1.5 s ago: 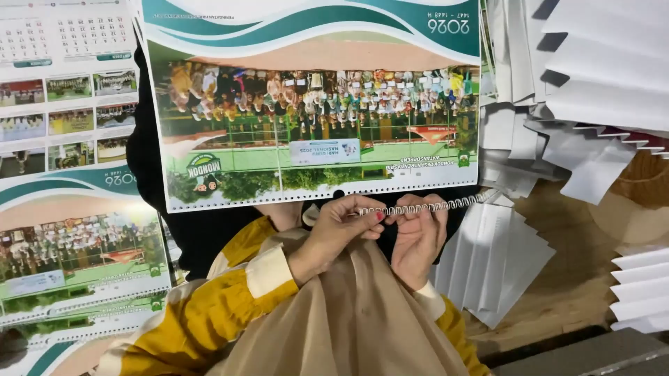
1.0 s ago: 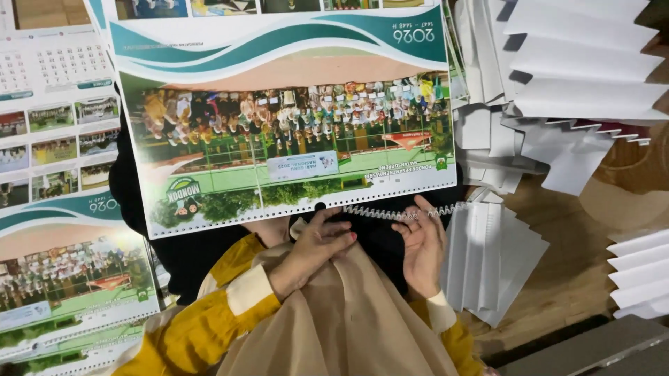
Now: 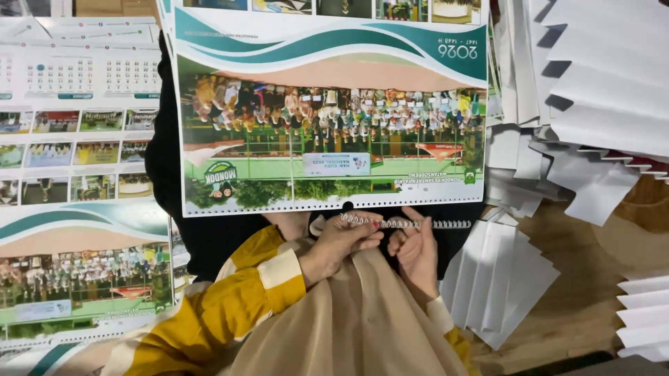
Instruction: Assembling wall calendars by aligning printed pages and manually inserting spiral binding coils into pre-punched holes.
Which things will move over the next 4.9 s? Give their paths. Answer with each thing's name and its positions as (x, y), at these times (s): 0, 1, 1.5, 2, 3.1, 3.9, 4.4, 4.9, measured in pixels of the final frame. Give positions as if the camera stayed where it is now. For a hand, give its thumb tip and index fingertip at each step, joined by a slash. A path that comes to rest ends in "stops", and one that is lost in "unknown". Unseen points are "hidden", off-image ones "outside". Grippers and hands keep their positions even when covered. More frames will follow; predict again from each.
2026 wall calendar page set: (332, 104) (336, 105) (336, 101) (336, 98) (334, 99) (322, 90) (356, 99) (361, 112)
white wire binding coil: (406, 222) (417, 204) (415, 203) (418, 205) (402, 208) (401, 209) (446, 192) (458, 183)
left hand: (376, 226)/(379, 219) (386, 206)/(387, 215) (381, 203)/(378, 211) (382, 204)/(363, 217) (377, 212)/(365, 215) (381, 198)/(352, 216) (366, 206)/(366, 208) (358, 212)/(365, 210)
right hand: (429, 219)/(405, 210) (435, 198)/(432, 209) (431, 197)/(430, 210) (443, 198)/(435, 206) (429, 203)/(428, 211) (439, 206)/(439, 202) (437, 186)/(435, 183) (476, 262)/(481, 267)

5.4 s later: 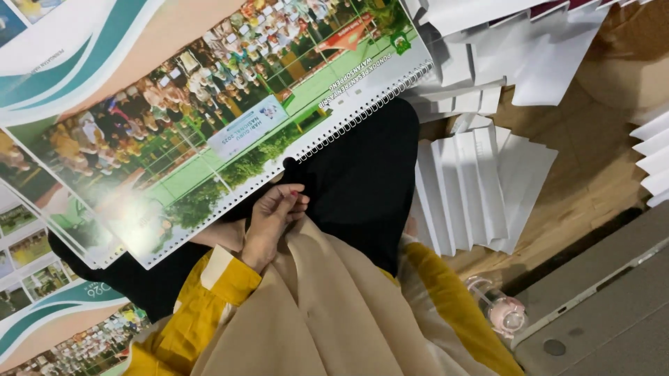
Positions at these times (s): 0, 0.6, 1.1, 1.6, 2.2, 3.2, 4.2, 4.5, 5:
2026 wall calendar page set: (193, 104) (193, 104) (193, 104) (193, 104) (193, 104) (193, 104) (194, 88) (203, 88) (198, 83)
white wire binding coil: hidden hidden (325, 208) (304, 211) (239, 241) (243, 216) (227, 216) stops
left hand: (294, 194)/(302, 188) (282, 199)/(291, 191) (300, 272)/(308, 219) (252, 230)/(260, 225) (244, 250)/(240, 234) (199, 253)/(209, 241) (181, 241)/(197, 243) (186, 241)/(188, 248) (180, 241)/(174, 244)
right hand: (399, 222)/(406, 211) (418, 203)/(422, 201) (357, 186)/(369, 178) (294, 224)/(297, 214) (264, 244)/(263, 238) (278, 191)/(268, 185) (256, 190)/(263, 203) (270, 184)/(276, 190) (268, 183)/(275, 195)

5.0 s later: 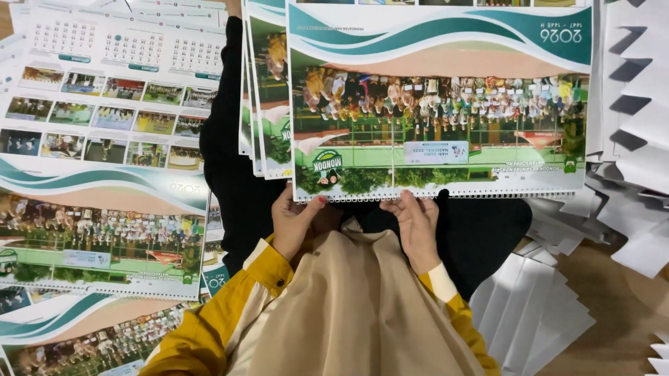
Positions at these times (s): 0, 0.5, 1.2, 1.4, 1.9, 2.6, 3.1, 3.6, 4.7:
2026 wall calendar page set: (439, 99) (416, 99) (307, 69) (209, 127) (174, 208) stops
white wire binding coil: (512, 195) (484, 217) (229, 255) (115, 321) hidden hidden hidden hidden hidden
white wire binding coil: (366, 198) (338, 204) (138, 156) hidden hidden hidden hidden hidden hidden
2026 wall calendar page set: (272, 92) (272, 92) (272, 92) (272, 92) (272, 92) (425, 109) (419, 113) (434, 120) (408, 112)
left hand: (327, 193)/(317, 192) (365, 212)/(361, 211) (167, 159)/(157, 155) (69, 206)/(60, 210) (141, 160)/(128, 147) (451, 206)/(471, 167) (488, 221)/(508, 166) (553, 221)/(561, 162) (516, 222)/(569, 193)
right hand: (406, 193)/(406, 205) (382, 203)/(380, 216) (368, 216)/(354, 205) (357, 237)/(352, 227) (381, 246)/(380, 236) (600, 223)/(612, 218) (610, 223)/(622, 211) (597, 213)/(634, 202) (532, 218)/(550, 203)

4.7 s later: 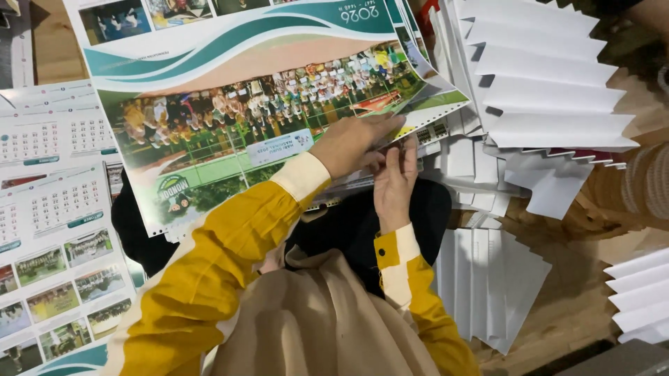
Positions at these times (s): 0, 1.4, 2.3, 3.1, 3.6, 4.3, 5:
2026 wall calendar page set: (261, 104) (209, 115) (245, 119) (239, 111) (247, 112) (202, 106) (239, 111)
left hand: (381, 159)/(403, 120) (307, 12)/(314, 24) (371, 153)/(381, 145) (371, 153)/(380, 144) (373, 150)/(384, 138) (234, 23)/outside (377, 159)/(378, 154)
right hand: (393, 151)/(402, 134) (444, 153)/(446, 139) (439, 141)/(445, 134) (436, 141)/(445, 134) (432, 128)/(452, 128) (436, 143)/(453, 127) (395, 135)/(399, 125)

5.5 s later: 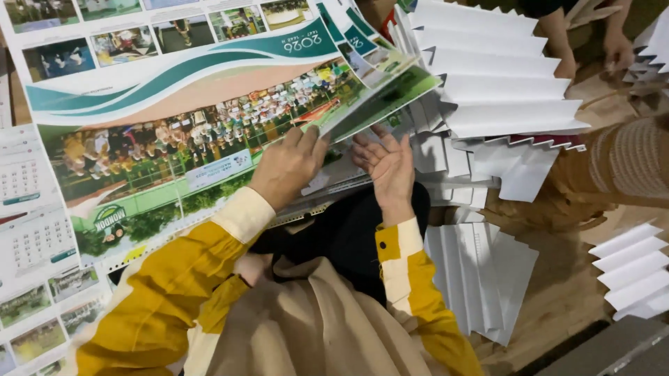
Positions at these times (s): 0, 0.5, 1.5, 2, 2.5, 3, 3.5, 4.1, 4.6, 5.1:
2026 wall calendar page set: (193, 120) (269, 81) (217, 89) (251, 34) outside outside (244, 110) (240, 117) (240, 118) (250, 111)
left hand: (323, 145)/(319, 141) (347, 135)/(348, 144) (117, 131)/(108, 137) (49, 74)/(28, 67) (53, 33)/(6, 15) (54, 54)/outside (152, 154)/(128, 147) (166, 211)/(125, 174) (168, 209)/(125, 170) (208, 152)/(183, 127)
right hand: (405, 137)/(372, 129) (373, 91)/(400, 71) (344, 50)/(350, 51) (362, 13)/(368, 17) (345, 22)/(362, 35) (345, 46)/(363, 24) (361, 106)/(367, 93) (366, 125)/(376, 92) (376, 130)/(387, 101) (438, 229)/(452, 230)

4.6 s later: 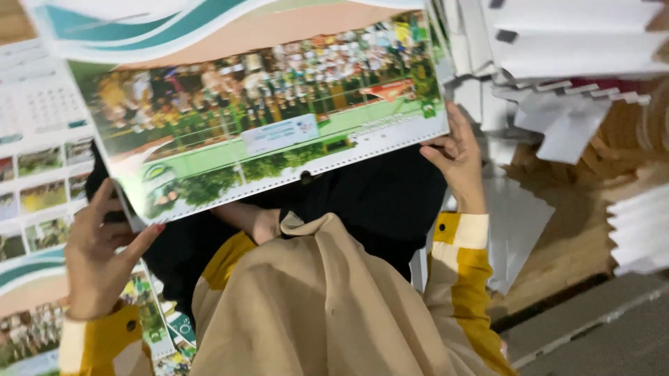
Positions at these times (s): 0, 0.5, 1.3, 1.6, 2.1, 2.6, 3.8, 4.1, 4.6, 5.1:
white wire binding coil: hidden hidden hidden (495, 198) (371, 179) (378, 162) (374, 184) (372, 181) (380, 156) (374, 149)
left hand: (155, 231)/(100, 181) (199, 180)/(163, 152) (326, 203)/(335, 174) (345, 222)/(356, 206) (330, 199)/(329, 186) (341, 178)/(340, 177) (343, 188)/(343, 173) (347, 186)/(346, 172) (346, 167)/(348, 169) (338, 159)/(344, 165)
right hand: (427, 146)/(451, 108) (468, 239)/(483, 241) (463, 229)/(477, 234) (498, 214)/(503, 216) (356, 179)/(356, 181) (398, 155)/(387, 152) (413, 191)/(446, 184) (413, 169)/(381, 163) (409, 147)/(401, 145) (407, 136)/(404, 149)

